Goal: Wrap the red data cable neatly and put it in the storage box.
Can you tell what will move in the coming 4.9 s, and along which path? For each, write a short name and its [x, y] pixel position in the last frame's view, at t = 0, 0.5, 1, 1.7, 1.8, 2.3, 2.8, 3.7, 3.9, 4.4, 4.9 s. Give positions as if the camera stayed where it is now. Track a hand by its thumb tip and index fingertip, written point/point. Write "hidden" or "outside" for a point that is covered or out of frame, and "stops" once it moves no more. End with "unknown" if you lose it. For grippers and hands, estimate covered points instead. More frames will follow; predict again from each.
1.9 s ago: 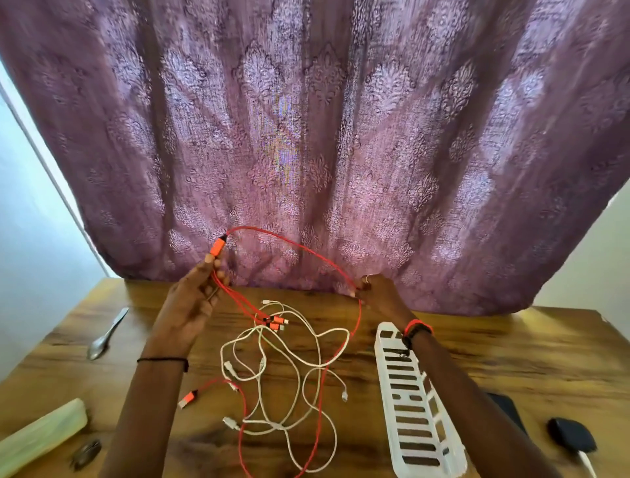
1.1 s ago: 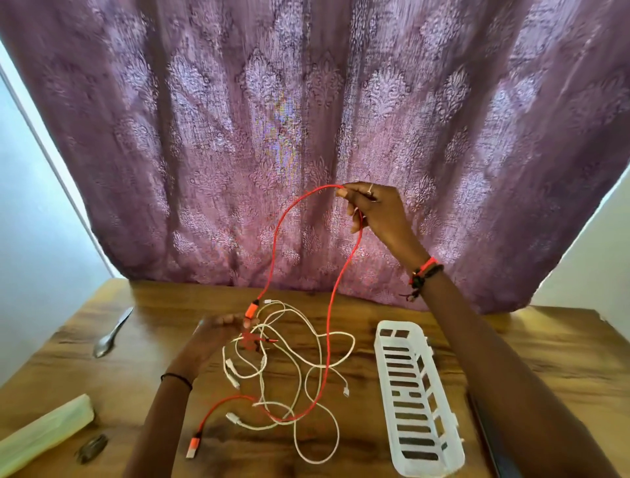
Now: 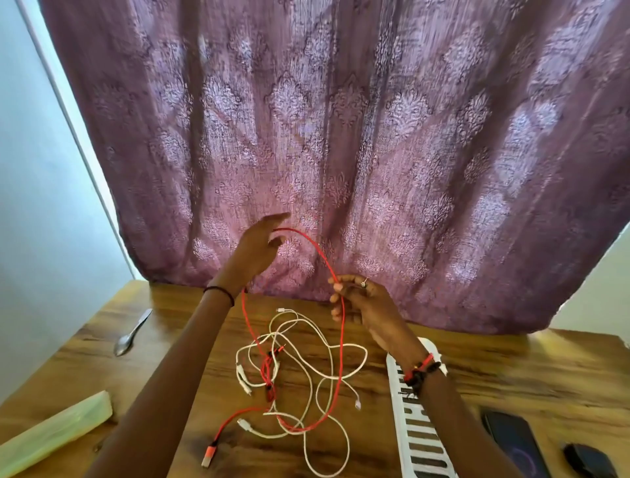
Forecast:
red data cable: [330, 266] [326, 265] [296, 245] [324, 284] [332, 283] [364, 302] [346, 308] [358, 309] [386, 302] [321, 252] [380, 321]
left hand: [279, 235]/[286, 215] [296, 237]/[308, 235] [232, 206]/[241, 202] [316, 291]/[315, 279] [327, 284]/[324, 287] [312, 265]/[320, 268] [282, 229]/[294, 236] [324, 253]/[342, 259] [322, 247]/[340, 247] [309, 223]/[317, 214] [331, 241]/[339, 234]
right hand: [335, 288]/[329, 282] [323, 276]/[322, 277] [323, 317]/[320, 310] [360, 229]/[361, 222] [364, 220]/[367, 214] [367, 229]/[363, 221] [356, 237]/[352, 225] [365, 218]/[359, 218] [361, 227]/[360, 230] [331, 266]/[332, 267] [344, 266]/[335, 261]

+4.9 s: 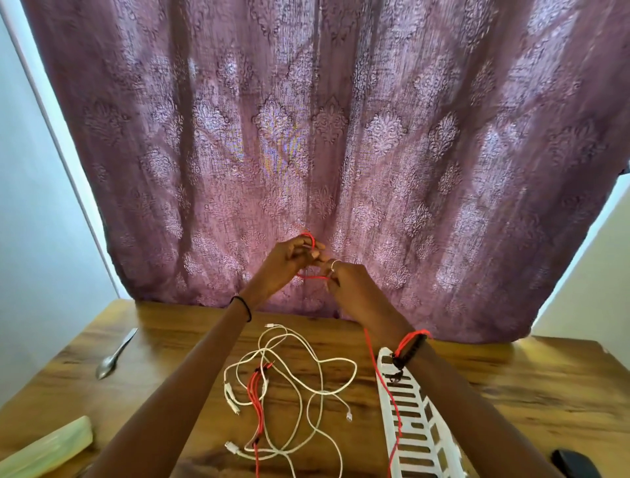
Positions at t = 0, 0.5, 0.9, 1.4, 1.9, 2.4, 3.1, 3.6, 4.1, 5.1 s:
red data cable: [366, 333] [370, 311] [353, 310] [334, 334] [331, 333] [346, 327] [355, 318] [316, 252] [317, 260] [316, 268]
left hand: [317, 255]/[325, 248] [310, 263]/[331, 259] [309, 248]/[322, 248] [294, 226]/[305, 219] [317, 240]/[325, 239] [317, 262]/[326, 271] [315, 266]/[327, 271] [303, 243]/[317, 230] [321, 245]/[330, 235] [315, 271]/[315, 283]
right hand: [330, 280]/[321, 275] [334, 245]/[330, 240] [336, 241]/[329, 234] [326, 278]/[316, 267] [318, 291]/[316, 293] [334, 267]/[319, 258] [339, 253]/[333, 246] [328, 262]/[320, 264] [310, 300]/[309, 304] [341, 267]/[341, 263]

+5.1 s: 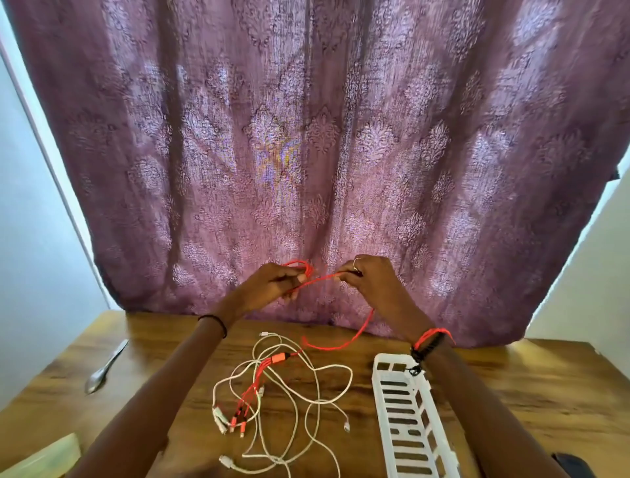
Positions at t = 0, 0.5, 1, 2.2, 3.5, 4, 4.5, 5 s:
red data cable: [309, 276] [308, 259] [307, 224] [339, 238] [314, 218] [315, 228] [319, 263] [327, 283]
left hand: [308, 279]/[309, 291] [301, 257]/[314, 263] [294, 212]/[309, 201] [338, 236]/[342, 255] [294, 202]/[316, 194] [319, 216]/[328, 230] [319, 266]/[317, 272] [332, 273]/[344, 285]
right hand: [335, 275]/[334, 270] [331, 252]/[325, 244] [321, 246]/[311, 247] [346, 242]/[347, 234] [334, 243]/[328, 234] [314, 276]/[305, 268] [341, 293]/[324, 276] [350, 267]/[353, 266]

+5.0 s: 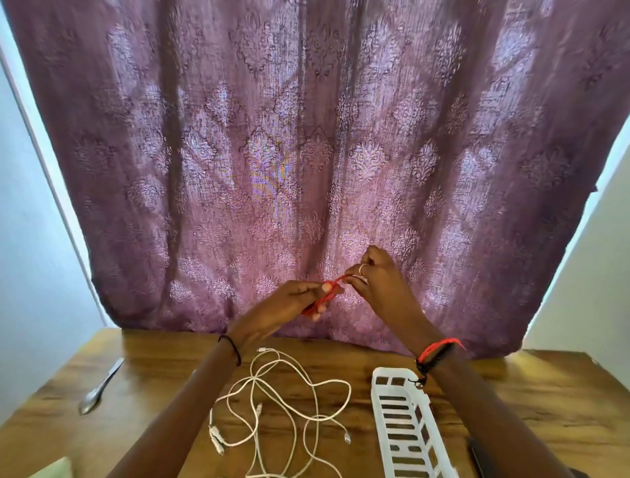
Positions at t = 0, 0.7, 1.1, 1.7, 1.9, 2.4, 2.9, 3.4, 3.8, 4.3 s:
red data cable: [323, 297] [319, 284] [318, 288] [310, 279] [303, 284] [311, 292] [321, 303] [340, 315] [340, 320] [338, 310]
left hand: [328, 287]/[340, 299] [315, 267]/[332, 268] [315, 273]/[332, 274] [299, 263]/[317, 258] [303, 258]/[312, 254] [319, 285]/[326, 289] [325, 300]/[331, 307] [339, 313]/[353, 317] [341, 310]/[343, 311] [330, 299]/[335, 303]
right hand: [345, 281]/[348, 280] [340, 281]/[323, 291] [320, 296]/[316, 298] [303, 316]/[307, 309] [305, 335]/[312, 325] [328, 314]/[333, 311] [342, 297]/[339, 294] [347, 290]/[346, 250] [340, 319]/[330, 280] [344, 295]/[336, 253]

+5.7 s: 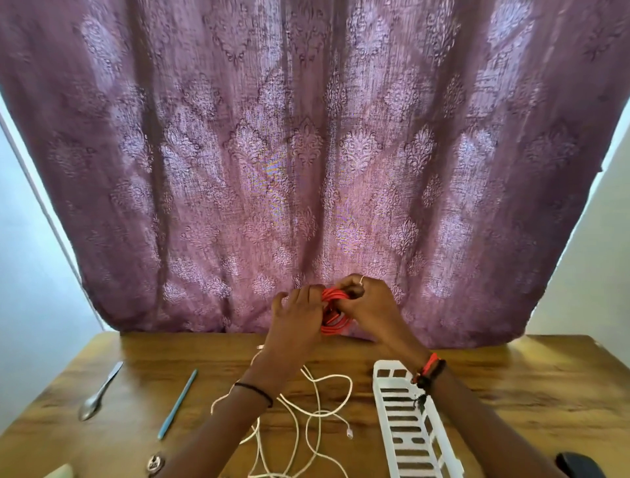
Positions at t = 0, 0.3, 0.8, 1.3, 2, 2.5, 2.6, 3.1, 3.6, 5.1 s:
red data cable: [335, 310] [338, 311] [337, 308] [333, 309] [337, 319] [338, 318] [336, 317] [330, 320] [332, 321] [356, 335]
left hand: [321, 313]/[322, 306] [320, 311]/[323, 302] [316, 298]/[329, 292] [319, 305]/[325, 300] [327, 309]/[339, 296] [331, 314]/[341, 299] [330, 313]/[342, 296] [325, 328]/[336, 300] [326, 322]/[334, 302] [340, 339]/[349, 340]
right hand: [335, 303]/[331, 290] [342, 309]/[331, 277] [343, 301]/[340, 283] [340, 302]/[336, 297] [345, 314]/[347, 313] [348, 324]/[350, 318] [347, 323]/[349, 316] [340, 329]/[334, 318] [346, 338]/[328, 318] [359, 326]/[354, 312]

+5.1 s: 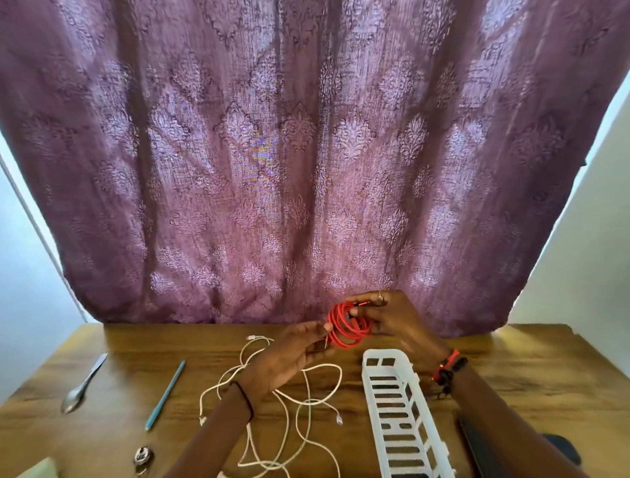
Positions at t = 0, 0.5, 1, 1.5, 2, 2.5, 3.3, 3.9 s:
red data cable: [348, 324] [358, 333] [363, 343] [379, 357] [391, 372] [388, 374] [383, 386] [383, 385]
left hand: [331, 328]/[340, 329] [347, 341]/[350, 346] [352, 333]/[359, 335] [372, 357]/[372, 354] [383, 365]/[383, 371] [374, 359]/[370, 360] [366, 365]/[367, 361] [367, 366]/[367, 364]
right hand: [350, 315]/[345, 302] [352, 322]/[345, 307] [362, 329]/[357, 313] [389, 356]/[383, 351] [403, 371]/[403, 369] [399, 361]/[403, 356] [386, 362]/[379, 361] [389, 360]/[380, 361]

